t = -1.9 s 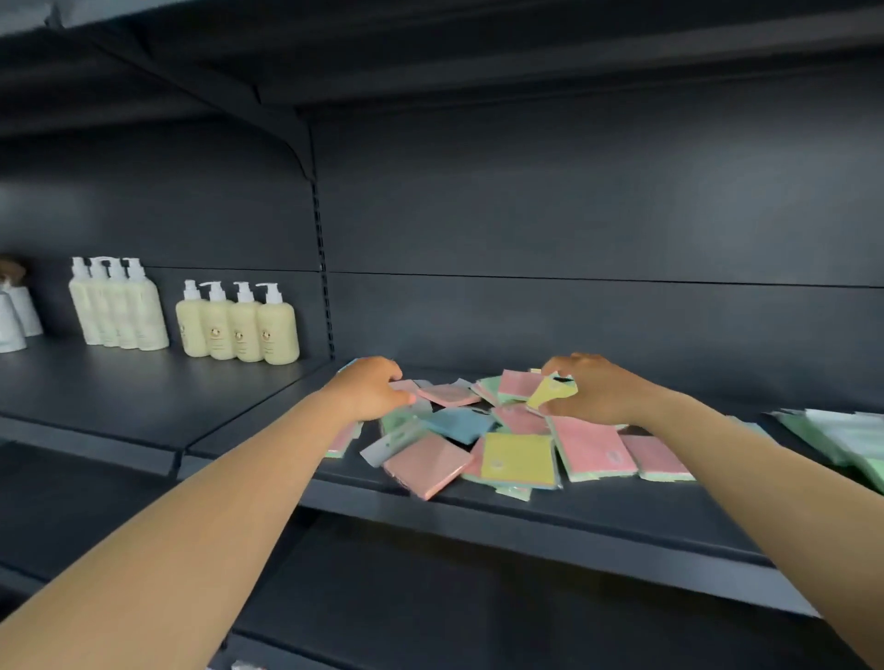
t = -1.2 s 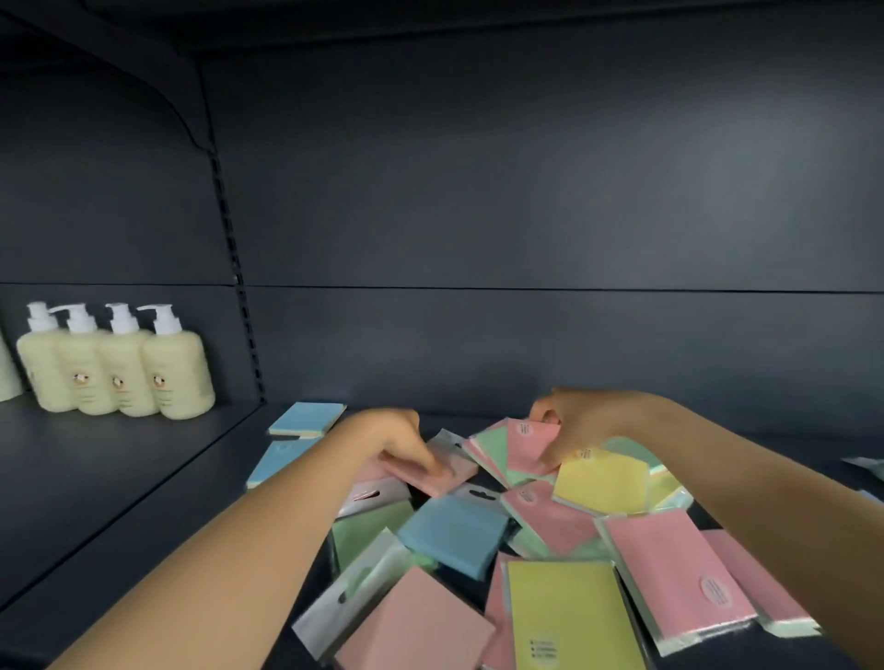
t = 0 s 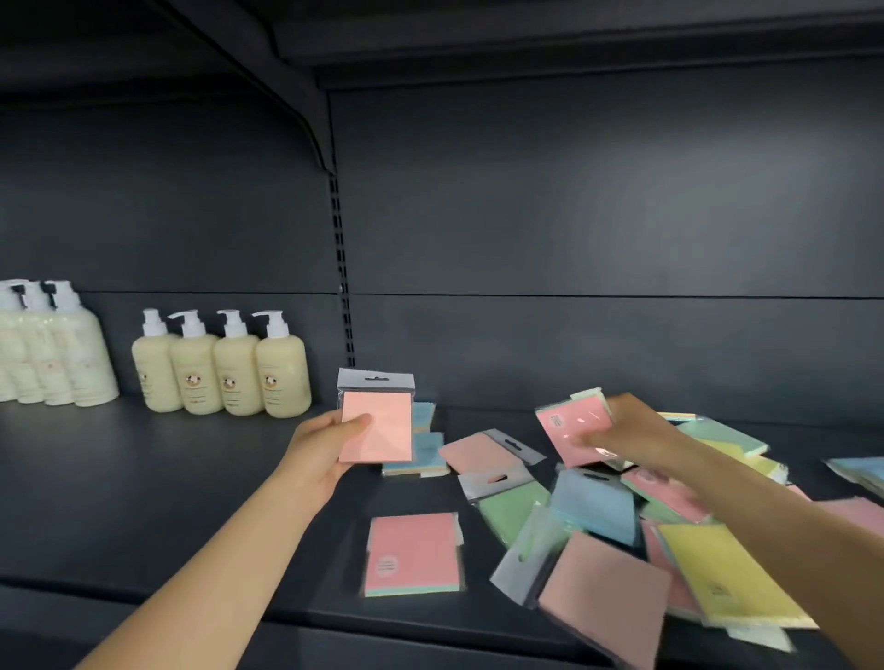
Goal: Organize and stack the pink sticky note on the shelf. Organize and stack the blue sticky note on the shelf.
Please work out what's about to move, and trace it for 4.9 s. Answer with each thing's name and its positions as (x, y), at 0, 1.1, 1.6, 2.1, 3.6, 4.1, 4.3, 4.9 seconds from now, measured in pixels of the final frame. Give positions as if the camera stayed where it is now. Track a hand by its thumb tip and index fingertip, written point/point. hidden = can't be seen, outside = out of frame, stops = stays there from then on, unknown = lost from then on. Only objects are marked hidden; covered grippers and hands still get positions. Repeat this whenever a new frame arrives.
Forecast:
pale pink sticky note pack with hang tab: (376, 421) (360, 435) (852, 507) outside outside outside stops
pink sticky note pad with round label: (575, 428) (412, 525) stops
left hand: (369, 420)/(373, 410) (356, 438)/(362, 426) (805, 508)/(820, 495) outside outside outside outside (474, 604)/(434, 584)
right hand: (572, 439)/(578, 436) (417, 484)/(449, 460) outside outside outside outside outside (762, 617)/(715, 515)

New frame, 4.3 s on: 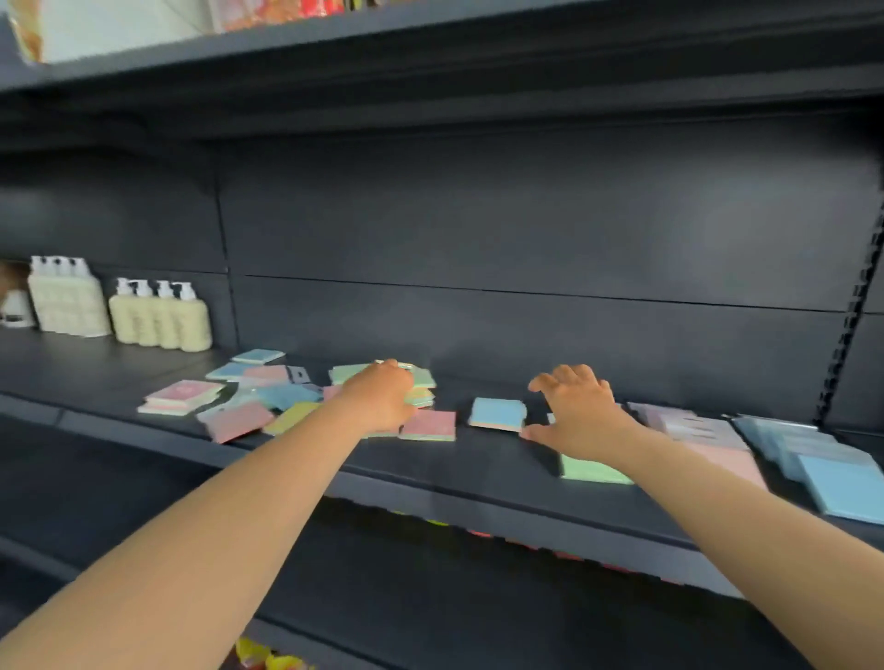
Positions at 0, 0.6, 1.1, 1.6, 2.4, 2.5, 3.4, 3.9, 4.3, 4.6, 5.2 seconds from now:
blue sticky note pad: (232, 372) (232, 372) (232, 372) (243, 374) (220, 375) (218, 373) (219, 338) (255, 342) (328, 363) (423, 370) (467, 384)
blue sticky note pad: (258, 356) (258, 356) (258, 356) (257, 356) (264, 362) (263, 361) (287, 337) (328, 380) (411, 436) (502, 453) (500, 425)
left hand: (413, 399)/(407, 386) (126, 385)/(125, 383) (203, 357)/(188, 351) (231, 375)/(247, 361) (198, 376)/(213, 361) (194, 373)/(211, 359) (199, 339)/(204, 330) (220, 351)/(227, 342) (279, 370)/(277, 362) (386, 373)/(386, 366) (451, 393)/(453, 380)
right hand: (516, 423)/(527, 379) (227, 401)/(255, 372) (249, 355)/(268, 345) (255, 354)/(268, 356) (247, 362)/(282, 360) (238, 358)/(279, 358) (274, 326)/(288, 322) (318, 371)/(330, 372) (389, 432)/(421, 427) (499, 447)/(513, 443) (516, 420)/(508, 421)

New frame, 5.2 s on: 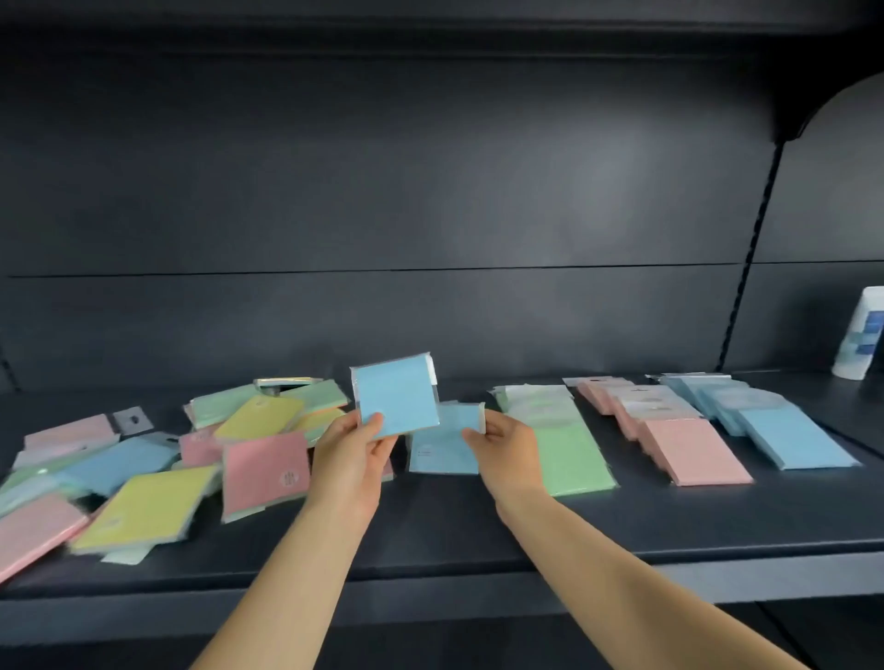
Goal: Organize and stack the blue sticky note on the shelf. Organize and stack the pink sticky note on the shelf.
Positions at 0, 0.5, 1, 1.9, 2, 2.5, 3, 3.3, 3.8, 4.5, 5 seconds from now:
blue sticky note pad: (395, 395) (446, 443) (450, 461) stops
blue sticky note pad: (447, 441) hidden hidden (405, 437) (405, 437) (405, 437) (405, 437) (405, 437) hidden hidden hidden
pale pink sticky note pack with hang tab: (33, 533) (33, 533) (33, 533) (33, 533) (33, 533) (22, 544) (68, 513) outside outside outside outside
yellow sticky note pad: (148, 507) (148, 507) (148, 507) (148, 507) (148, 507) (157, 503) (172, 499) (100, 512) outside outside outside
left hand: (384, 417)/(383, 400) (424, 454)/(420, 447) (431, 464)/(413, 464) (8, 530)/(12, 484) outside outside (12, 552)/(42, 469) outside outside outside outside
right hand: (469, 433)/(460, 437) (464, 429)/(479, 401) (470, 445)/(478, 434) (129, 509)/(188, 449) (107, 519)/(171, 458) (121, 526)/(209, 464) (184, 490)/(188, 484) (126, 499)/(112, 495) outside outside outside

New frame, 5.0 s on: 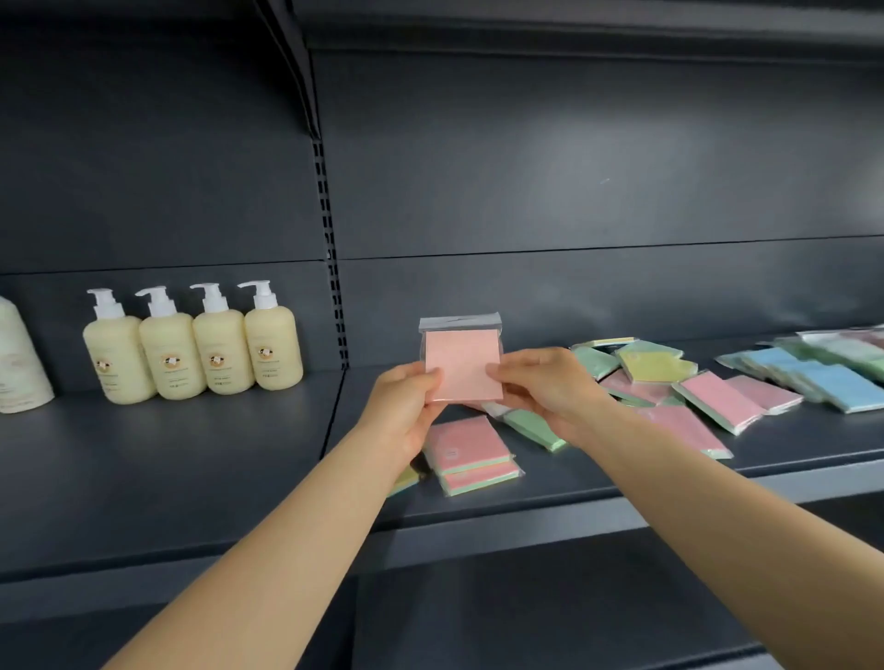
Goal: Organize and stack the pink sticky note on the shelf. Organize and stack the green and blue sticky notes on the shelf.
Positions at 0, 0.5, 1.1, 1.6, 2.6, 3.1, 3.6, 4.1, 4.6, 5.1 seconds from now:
pale pink sticky note pack with hang tab: (463, 363) (818, 379) outside outside outside stops
green sticky note pack with hang tab: (535, 428) (535, 428) (535, 428) (535, 428) (535, 428) (535, 428) (535, 428) (541, 423) (554, 418) (561, 414)
blue sticky note pack with hang tab: (590, 405) (590, 405) (590, 405) (590, 405) (590, 405) (590, 405) (590, 405) (568, 408) (590, 367) (649, 329)
left hand: (441, 377)/(444, 365) (788, 394)/(791, 386) outside outside outside/(878, 356) (673, 447)/(630, 439) (579, 419)/(532, 411) (549, 437)/(504, 390) (562, 430)/(521, 420) (561, 431)/(534, 424)
right hand: (486, 372)/(486, 371) (840, 387)/(843, 389) outside outside outside (774, 428)/(743, 371) (625, 422)/(614, 404) (578, 413)/(566, 391) (595, 372)/(590, 362) (651, 343)/(641, 333)

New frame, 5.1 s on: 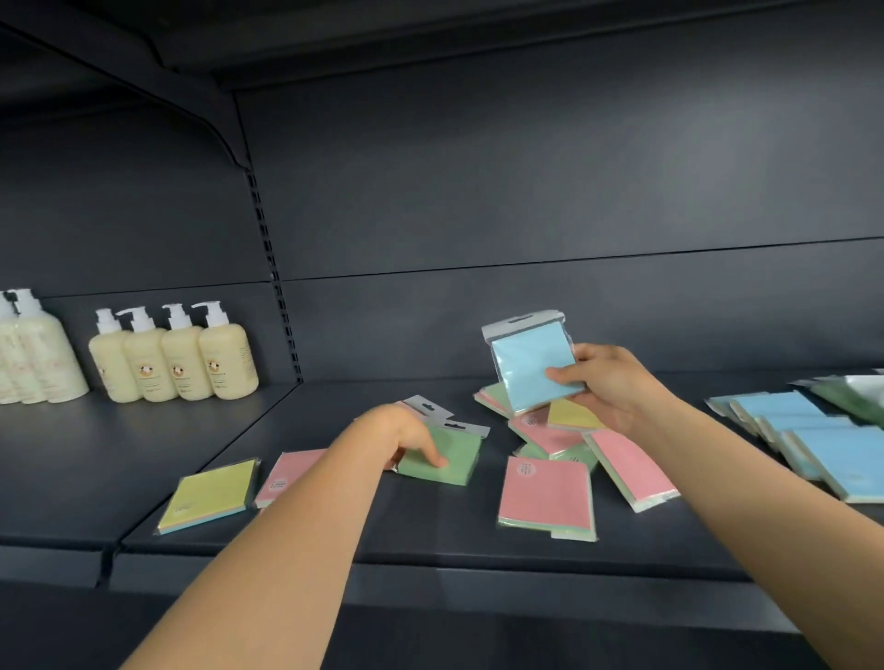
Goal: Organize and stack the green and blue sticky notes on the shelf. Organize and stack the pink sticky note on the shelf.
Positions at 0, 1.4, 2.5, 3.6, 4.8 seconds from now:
green sticky note pack with hang tab: (442, 453) outside outside outside outside
blue sticky note pack with hang tab: (535, 363) outside outside outside outside
pink sticky note pad with round label: (547, 495) (547, 495) (547, 495) (547, 495) (466, 478)
left hand: (442, 473)/(427, 460) outside outside outside/(818, 445) (374, 412)/(361, 403)
right hand: (548, 380)/(545, 367) outside outside outside (464, 492)/(496, 453)

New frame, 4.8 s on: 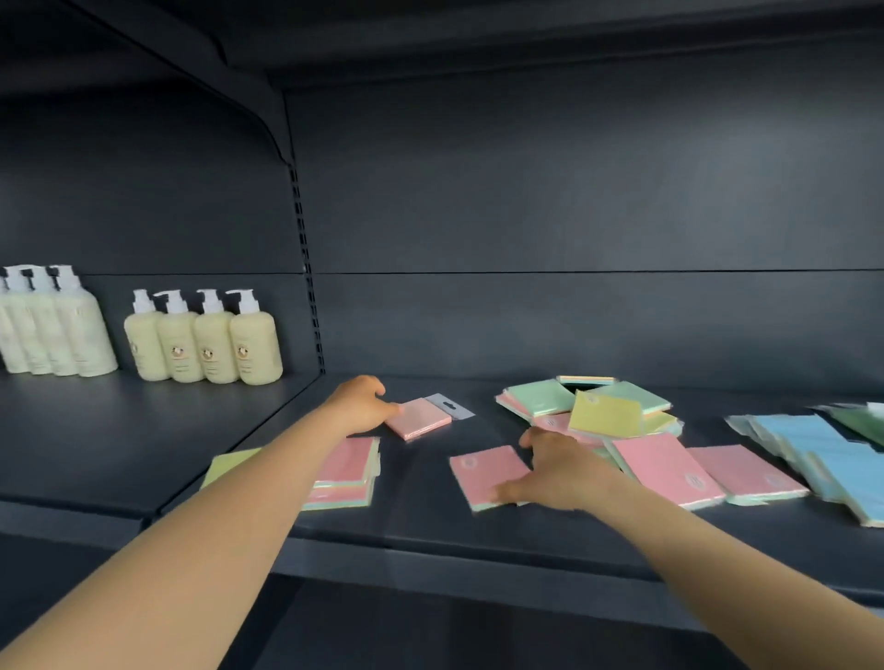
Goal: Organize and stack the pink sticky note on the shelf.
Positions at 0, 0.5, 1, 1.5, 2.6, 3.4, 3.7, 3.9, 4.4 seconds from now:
pale pink sticky note pack with hang tab: (420, 417) (419, 419) (394, 405) (320, 359) (855, 421) outside outside outside outside
pink sticky note pad with round label: (490, 475) (488, 478) (427, 432) (337, 441) (393, 453) hidden hidden hidden hidden
left hand: (401, 406)/(387, 397) (419, 425)/(402, 417) (379, 403)/(376, 386) (307, 371)/(311, 356) (828, 453)/(828, 436) outside outside outside outside
right hand: (489, 489)/(519, 454) (476, 485)/(503, 470) (447, 430)/(434, 415) (351, 420)/(371, 422) outside outside outside outside outside

